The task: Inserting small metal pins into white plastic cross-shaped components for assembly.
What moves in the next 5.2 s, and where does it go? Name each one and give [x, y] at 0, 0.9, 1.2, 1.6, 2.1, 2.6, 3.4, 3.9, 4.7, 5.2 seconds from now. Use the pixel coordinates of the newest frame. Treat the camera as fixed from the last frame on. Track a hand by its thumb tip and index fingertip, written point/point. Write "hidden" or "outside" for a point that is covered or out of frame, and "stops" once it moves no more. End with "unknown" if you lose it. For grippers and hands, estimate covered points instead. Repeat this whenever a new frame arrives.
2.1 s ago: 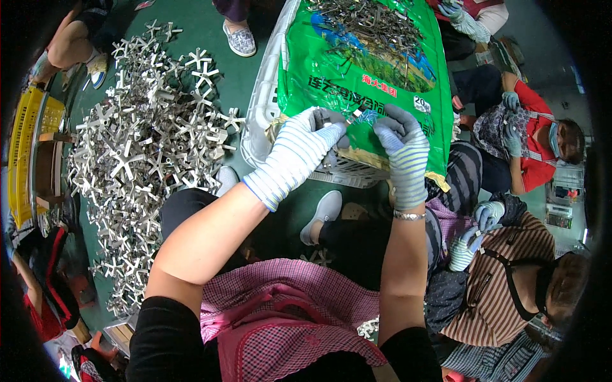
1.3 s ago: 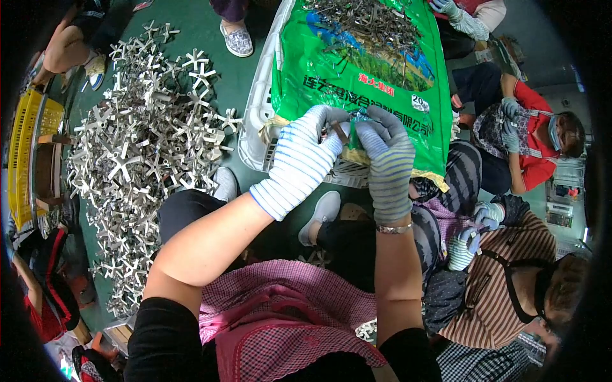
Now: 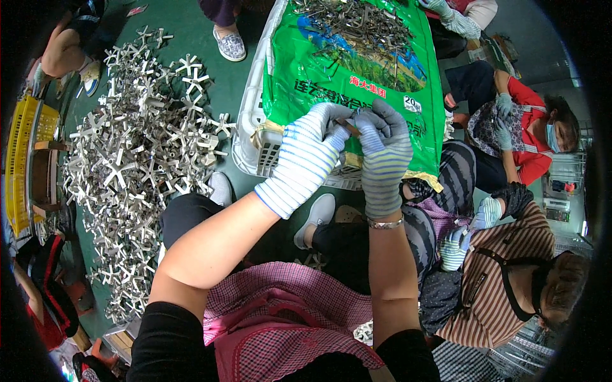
small dark metal clip: [348, 127] [383, 132] hidden hidden hidden hidden hidden hidden hidden hidden
small dark metal clip: hidden hidden hidden hidden hidden [347, 147] [330, 114] [341, 126] [346, 130] [344, 136]
left hand: [350, 125]/[346, 118] [350, 117]/[353, 117] [360, 129]/[363, 123] [371, 148]/[365, 120] [351, 156]/[352, 118] [350, 150]/[343, 155] [330, 123]/[325, 126] [345, 137]/[338, 138] [346, 145]/[337, 141] [344, 147]/[336, 141]
right hand: [361, 122]/[373, 105] [394, 122]/[391, 112] [414, 142]/[415, 136] [380, 144]/[374, 130] [355, 155]/[347, 140] [354, 136]/[356, 126] [365, 137]/[371, 128] [357, 133]/[368, 112] [357, 133]/[370, 109] [351, 131]/[366, 112]

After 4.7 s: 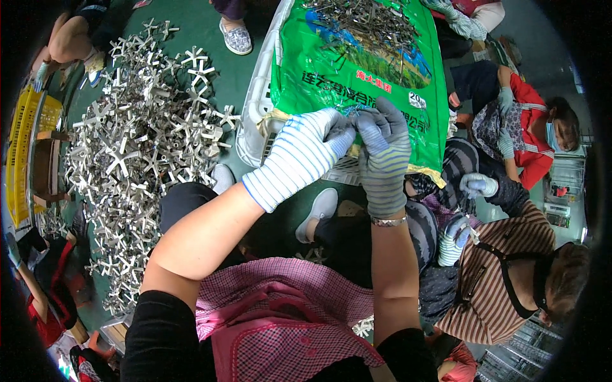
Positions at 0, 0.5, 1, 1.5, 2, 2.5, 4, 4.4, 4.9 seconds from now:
small dark metal clip: [352, 120] [349, 126] [348, 116] [357, 128] [366, 139] [421, 133] hidden hidden hidden
small dark metal clip: hidden hidden hidden hidden hidden hidden [335, 103] [347, 114] [352, 119]
left hand: [351, 135]/[343, 131] [349, 137]/[341, 131] [347, 137]/[341, 130] [351, 139]/[347, 134] [359, 141]/[359, 143] [354, 142]/[354, 121] [333, 116]/[332, 121] [349, 128]/[342, 128] [351, 132]/[346, 131]
right hand: [363, 123]/[375, 101] [357, 121]/[372, 103] [355, 117]/[356, 105] [360, 118]/[354, 107] [376, 125]/[374, 115] [421, 141]/[429, 125] [363, 119]/[369, 108] [357, 118]/[373, 100] [361, 115]/[378, 99]

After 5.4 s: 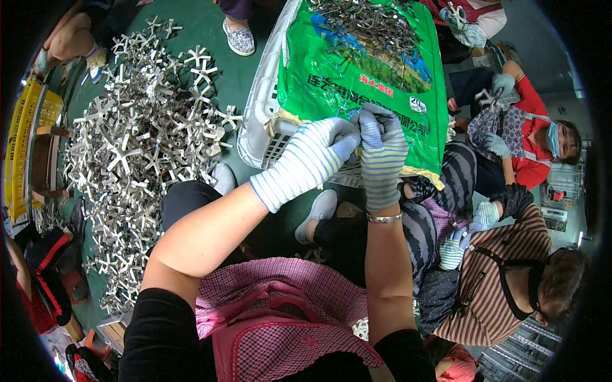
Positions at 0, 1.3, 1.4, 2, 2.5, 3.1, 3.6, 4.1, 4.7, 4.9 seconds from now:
small dark metal clip: hidden hidden hidden hidden [350, 120] [336, 100] [335, 103] [324, 104] [315, 94] [316, 101]
left hand: [358, 138]/[353, 137] [356, 124]/[355, 130] [351, 110]/[352, 120] [311, 80]/[320, 77] [352, 128]/[350, 138] [340, 109]/[336, 115] [336, 114]/[333, 121] [329, 112]/[327, 112] [324, 102]/[322, 104] [323, 110]/[321, 109]
right hand: [364, 116]/[364, 109] [431, 104]/[427, 96] [431, 108]/[426, 100] [323, 159]/[331, 126] [360, 129]/[364, 116] [373, 121]/[380, 110] [376, 120]/[381, 108] [341, 125]/[342, 110] [333, 105]/[337, 90] [333, 114]/[336, 96]

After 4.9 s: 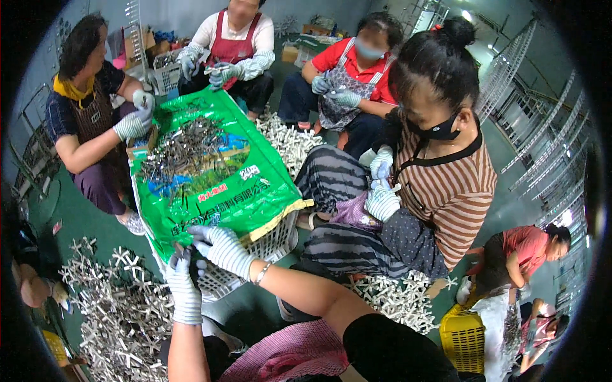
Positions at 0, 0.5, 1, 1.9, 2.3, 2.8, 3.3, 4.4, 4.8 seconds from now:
small dark metal clip: [179, 248] [190, 246] [203, 243] [208, 234] [209, 244] hidden hidden hidden hidden
left hand: [185, 250]/[187, 248] [191, 249]/[196, 250] [203, 251]/[203, 248] [209, 251]/[208, 251] [211, 256]/[210, 251] [151, 297]/[149, 281] [119, 372]/[123, 360] [203, 264]/[197, 251] [199, 263]/[195, 251]
right hand: [198, 243]/[190, 231] [206, 236]/[198, 213] [198, 247]/[195, 208] [199, 239]/[195, 212] [206, 230]/[202, 222] [250, 151]/[246, 144] [242, 152]/[242, 153] [229, 166]/[216, 157] [231, 169]/[226, 166]

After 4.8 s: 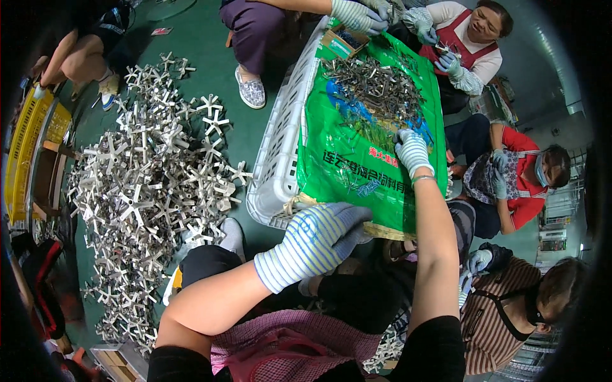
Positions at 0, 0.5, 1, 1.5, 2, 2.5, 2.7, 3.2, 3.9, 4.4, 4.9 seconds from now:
bunch of dark metal strips: [397, 139] [421, 157] [380, 195] [346, 196] [346, 191] [345, 208] [346, 207] [332, 186] [342, 187] [331, 183] [348, 178]
left hand: [359, 228]/[365, 214] [360, 208]/[368, 194] [371, 186]/[359, 149] [348, 192]/[356, 179] [342, 197]/[341, 194] [353, 213]/[349, 212] [358, 216]/[354, 218] [336, 194]/[334, 194] [346, 194]/[343, 194] [337, 191]/[334, 194] [351, 187]/[351, 184]
right hand: [399, 145]/[397, 138] [426, 140]/[426, 134] [393, 211]/[392, 205] [397, 222]/[402, 208] [381, 205]/[379, 190] [357, 208]/[374, 195] [357, 208]/[363, 199] [401, 189]/[404, 176] [381, 166]/[389, 161] [393, 171]/[400, 159] [366, 193]/[370, 180]

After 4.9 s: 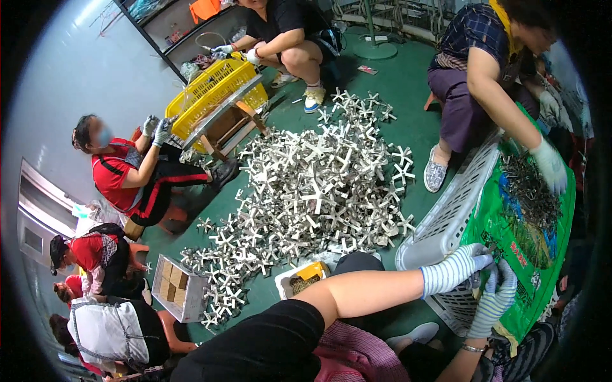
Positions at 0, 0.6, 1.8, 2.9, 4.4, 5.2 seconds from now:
bunch of dark metal strips: [491, 254] [490, 252] [491, 249] [481, 246] [491, 264] [493, 265]
left hand: [491, 259]/[490, 260] [491, 252]/[489, 254] [490, 252]/[490, 252] [485, 252]/[482, 253] [487, 272]/[487, 264] [492, 272]/[489, 271]

